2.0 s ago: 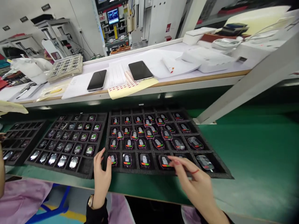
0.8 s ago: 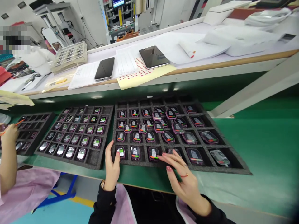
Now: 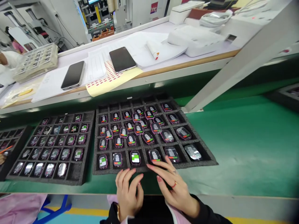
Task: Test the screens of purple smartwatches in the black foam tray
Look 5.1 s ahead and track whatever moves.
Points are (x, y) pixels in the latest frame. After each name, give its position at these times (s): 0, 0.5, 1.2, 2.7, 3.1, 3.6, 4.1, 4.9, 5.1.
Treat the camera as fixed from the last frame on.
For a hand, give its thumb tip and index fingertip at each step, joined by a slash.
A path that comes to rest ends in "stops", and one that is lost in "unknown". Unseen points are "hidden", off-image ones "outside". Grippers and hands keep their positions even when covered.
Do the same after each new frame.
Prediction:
left hand: (133, 181)/(141, 174) (140, 179)/(147, 172) (142, 177)/(151, 172) (146, 178)/(152, 173) (146, 180)/(152, 174) (145, 180)/(152, 174) (145, 180)/(151, 173) (122, 175)/(122, 164) (115, 177)/(115, 167)
right hand: (160, 175)/(150, 166) (170, 174)/(164, 159) (209, 168)/(209, 151) (179, 147)/(178, 130) (160, 150)/(157, 134) (189, 159)/(180, 147) (193, 164)/(179, 155) (126, 161)/(119, 147) (120, 161)/(115, 145)

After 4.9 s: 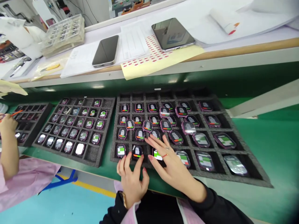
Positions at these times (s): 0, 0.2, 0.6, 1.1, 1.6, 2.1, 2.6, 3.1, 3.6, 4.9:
left hand: (141, 167)/(142, 157) (133, 167)/(134, 158) (119, 149)/(119, 139) (121, 146)/(119, 134) (123, 146)/(123, 134) (123, 145)/(120, 132) (133, 139)/(131, 126) (134, 139)/(134, 128) (130, 135)/(132, 126) (128, 128)/(128, 118)
right hand: (150, 155)/(147, 139) (144, 153)/(140, 136) (152, 150)/(149, 135) (158, 151)/(155, 136) (154, 156)/(149, 142) (151, 151)/(147, 136) (147, 142)/(153, 123) (172, 139)/(181, 119) (204, 137)/(208, 120) (177, 118)/(171, 106)

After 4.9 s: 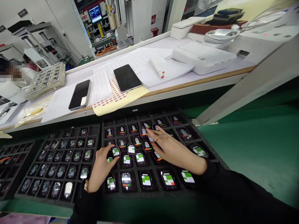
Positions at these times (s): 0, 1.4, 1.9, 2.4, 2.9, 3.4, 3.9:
purple smartwatch: (116, 151) (119, 120) stops
purple smartwatch: (144, 132) (144, 132) (144, 132) (143, 132) (144, 132) (130, 115) (131, 115)
purple smartwatch: hidden (157, 128) (158, 127) (157, 127) (157, 128) (144, 114) (143, 115)
left hand: (115, 156)/(114, 146) (120, 122)/(117, 118) (121, 126)/(119, 118) (144, 136)/(144, 124) (147, 137)/(147, 129) (133, 115)/(131, 111) (135, 117)/(132, 111)
right hand: (153, 142)/(145, 131) (157, 134)/(152, 125) (166, 129)/(155, 123) (161, 129)/(153, 121) (158, 132)/(151, 125) (143, 117)/(139, 111) (170, 127)/(162, 120)

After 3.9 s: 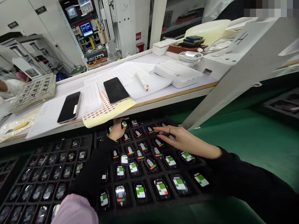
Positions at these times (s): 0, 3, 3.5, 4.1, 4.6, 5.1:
left hand: (127, 125)/(124, 120) (104, 209)/(98, 199) unknown
right hand: (159, 135)/(152, 128) (132, 145)/(121, 132) (120, 149)/(106, 137) (108, 154)/(98, 144) (109, 173)/(93, 160) (106, 160)/(96, 144)

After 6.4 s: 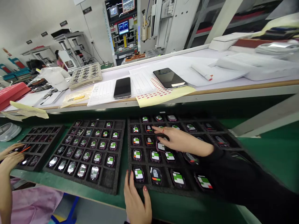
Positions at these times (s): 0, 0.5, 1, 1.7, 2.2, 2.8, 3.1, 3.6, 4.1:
purple smartwatch: (161, 146) (161, 146) (156, 142) (152, 137) (158, 150) (165, 157) (165, 160) stops
left hand: (139, 186)/(131, 172) (139, 185)/(131, 172) (139, 185)/(131, 172) (136, 179)/(130, 167) (157, 154)/(154, 152) (161, 155)/(154, 151) (162, 153)/(159, 149) (158, 154)/(157, 151) (167, 171)/(160, 150)
right hand: (159, 137)/(150, 126) (162, 151)/(156, 141) (158, 146)/(149, 136) (151, 142)/(146, 131) (157, 157)/(150, 142) (165, 162)/(154, 146) (167, 165)/(153, 152) (166, 168)/(154, 150) (170, 173)/(153, 152)

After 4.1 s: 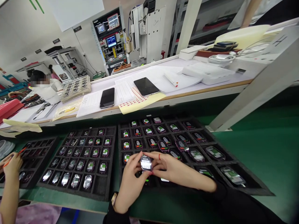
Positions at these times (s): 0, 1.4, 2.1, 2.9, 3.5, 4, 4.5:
purple smartwatch: (146, 163) (146, 169) (145, 169) (140, 146) (124, 125) stops
left hand: (150, 171)/(144, 152) (144, 174)/(145, 159) (151, 175)/(142, 156) (123, 171)/(114, 159) (118, 186)/(116, 178) (120, 185)/(118, 177) (119, 183)/(116, 177)
right hand: (151, 172)/(139, 155) (148, 163)/(147, 166) (149, 164)/(145, 169) (139, 152)/(136, 140) (120, 127)/(122, 125) (159, 131)/(155, 132) (174, 153)/(166, 143)

